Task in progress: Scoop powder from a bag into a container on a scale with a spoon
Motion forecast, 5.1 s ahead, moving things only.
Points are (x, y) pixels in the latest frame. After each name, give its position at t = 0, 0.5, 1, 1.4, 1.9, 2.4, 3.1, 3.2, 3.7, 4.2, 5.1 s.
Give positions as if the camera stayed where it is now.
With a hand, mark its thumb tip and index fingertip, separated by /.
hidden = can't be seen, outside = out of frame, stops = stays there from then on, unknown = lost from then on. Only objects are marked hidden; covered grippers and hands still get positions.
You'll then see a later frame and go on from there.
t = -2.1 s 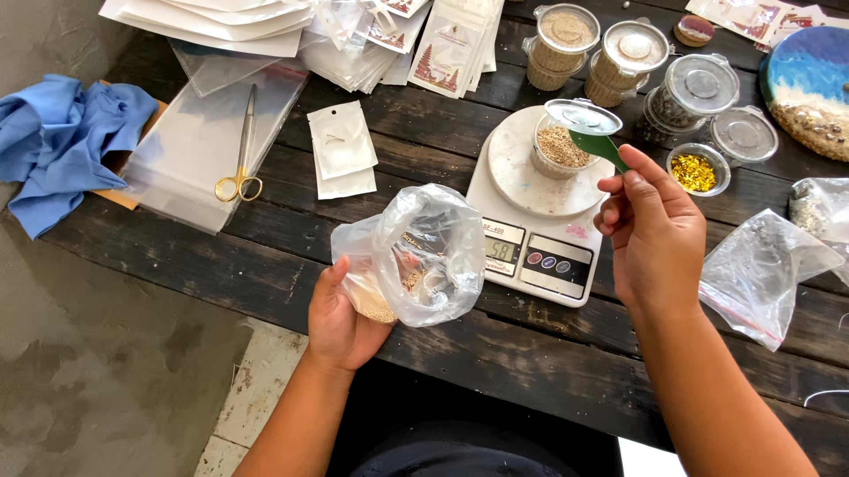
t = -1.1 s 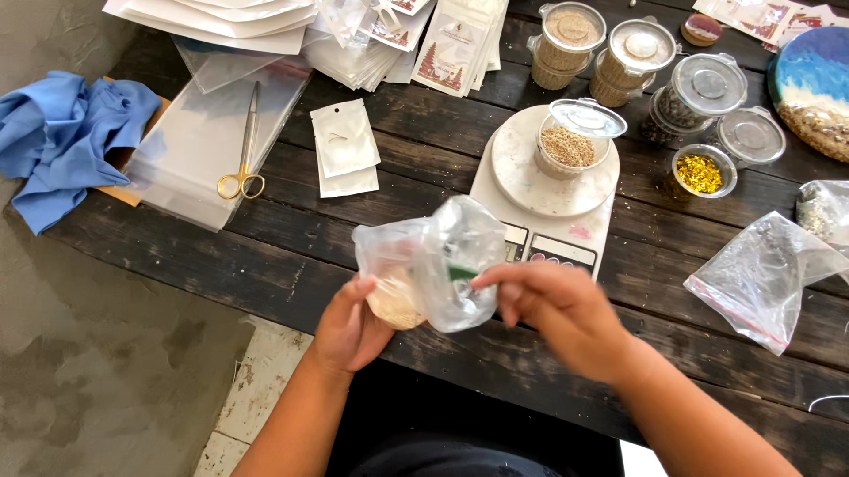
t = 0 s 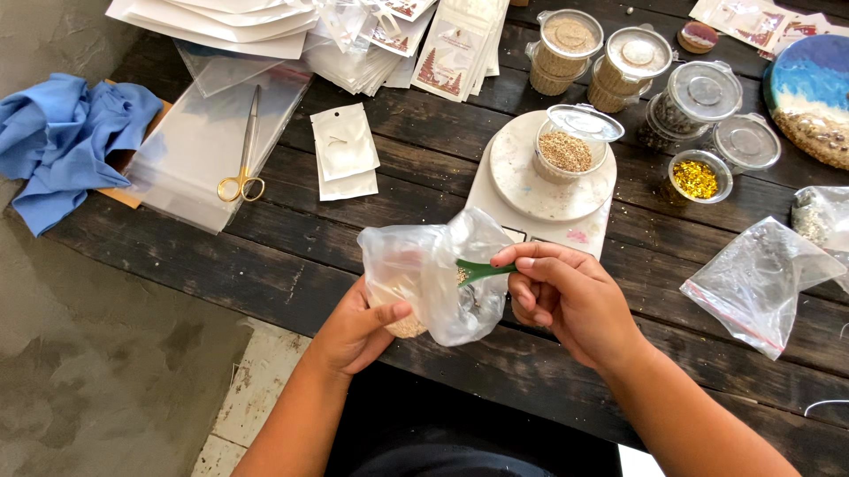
clear plastic bag of beige granules: (434, 278) (431, 276) (420, 262) (412, 257) stops
green plastic spoon: (475, 272) (478, 266) (522, 217) (569, 177) (598, 159) (601, 156) stops
left hand: (415, 303)/(415, 252) (407, 296)/(413, 245) (383, 285)/(399, 244) (369, 278)/(394, 242) stops
right hand: (523, 265)/(499, 257) (532, 260)/(506, 251) (591, 222)/(566, 206) (631, 199)/(611, 182) (643, 187)/(629, 160) stops

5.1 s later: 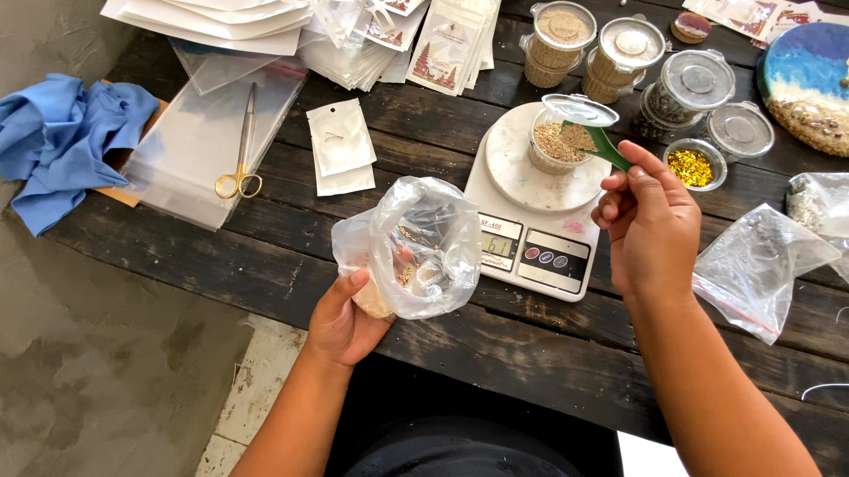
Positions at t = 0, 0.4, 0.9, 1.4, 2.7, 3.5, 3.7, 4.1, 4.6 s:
clear plastic bag of beige granules: (410, 248) (409, 249) (408, 249) (409, 249) (406, 249) (408, 248) (414, 246) (424, 259) (435, 273)
green plastic spoon: (596, 143) (595, 143) (597, 145) (597, 146) (598, 142) (578, 147) (540, 172) (475, 249) (431, 293)
left hand: (365, 271)/(391, 234) (364, 271)/(393, 237) (364, 272)/(388, 229) (363, 272)/(394, 238) (359, 272)/(391, 232) (361, 275)/(388, 234) (372, 275)/(395, 233) (398, 293)/(405, 239) (429, 307)/(427, 249)
right hand: (633, 172)/(621, 147) (632, 172)/(620, 148) (632, 173)/(621, 147) (632, 172)/(620, 148) (631, 175)/(619, 151) (616, 190)/(600, 167) (589, 224)/(571, 204) (541, 263)/(510, 262) (476, 303)/(452, 319)

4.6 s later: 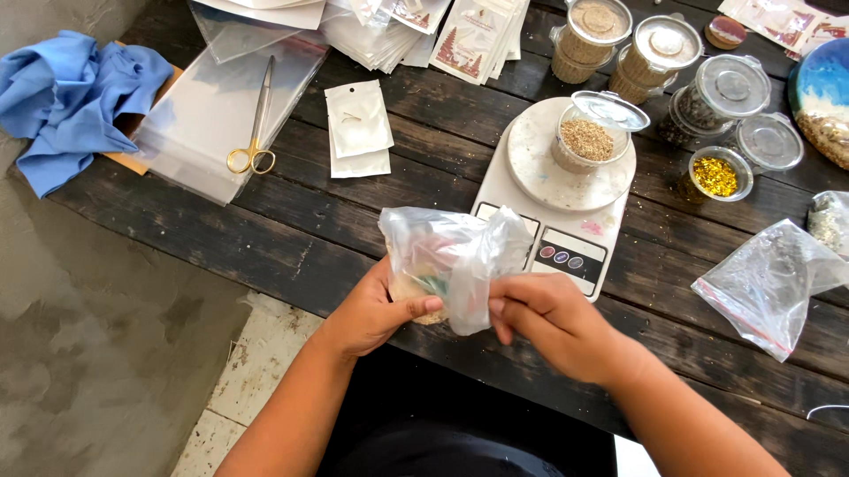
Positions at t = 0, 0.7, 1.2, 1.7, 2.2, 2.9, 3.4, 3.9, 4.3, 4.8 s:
clear plastic bag of beige granules: (451, 265) (446, 261) (438, 252) (424, 239) stops
green plastic spoon: (448, 286) (474, 272) (508, 230) (615, 152) (624, 147) (629, 145) (625, 144) (603, 146) (609, 145) (601, 151)
left hand: (443, 300)/(443, 241) (420, 284)/(428, 237) (392, 263)/(418, 221) (362, 257)/(400, 215) stops
right hand: (494, 299)/(468, 313) (524, 264)/(501, 259) (577, 232)/(553, 219) (668, 187)/(653, 165) (665, 178)/(654, 150) (659, 175)/(655, 143) (642, 177)/(639, 147) (636, 181)/(624, 157) (646, 187)/(635, 161) (643, 191)/(633, 169)

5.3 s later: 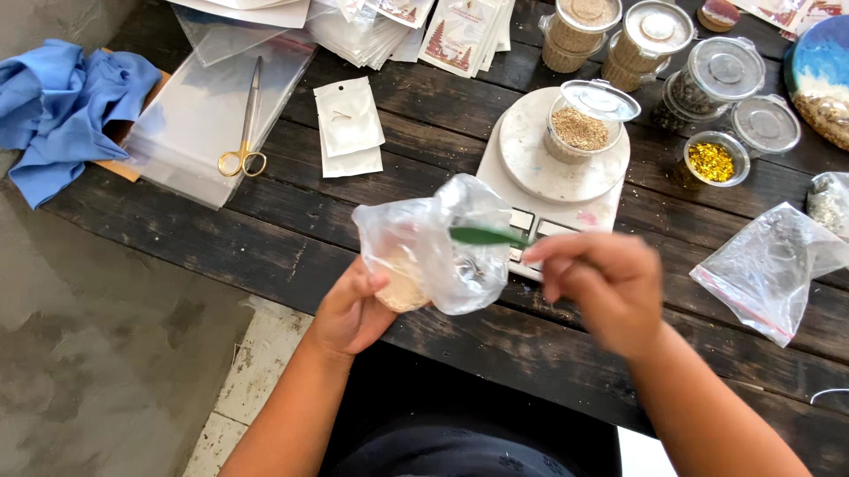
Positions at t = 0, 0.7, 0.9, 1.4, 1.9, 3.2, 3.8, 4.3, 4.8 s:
clear plastic bag of beige granules: (432, 246) (448, 263) (446, 268) (446, 270) (444, 268) (438, 257) (431, 243) (417, 237) (415, 238)
green plastic spoon: (492, 237) (449, 273) (450, 282) (450, 281) (447, 276) (477, 255) (512, 212) (580, 157) (614, 138)
left hand: (385, 274)/(409, 222) (431, 314)/(432, 248) (432, 313)/(435, 248) (441, 315)/(441, 246) (432, 314)/(431, 248) (413, 289)/(415, 237) (399, 275)/(409, 223) (376, 265)/(396, 212) (370, 265)/(395, 213)
right hand: (557, 263)/(526, 257) (502, 292)/(486, 311) (484, 305)/(496, 335) (488, 298)/(471, 316) (502, 280)/(477, 279) (523, 258)/(498, 249) (580, 221)/(553, 204) (639, 185)/(623, 167) (652, 173)/(638, 144)

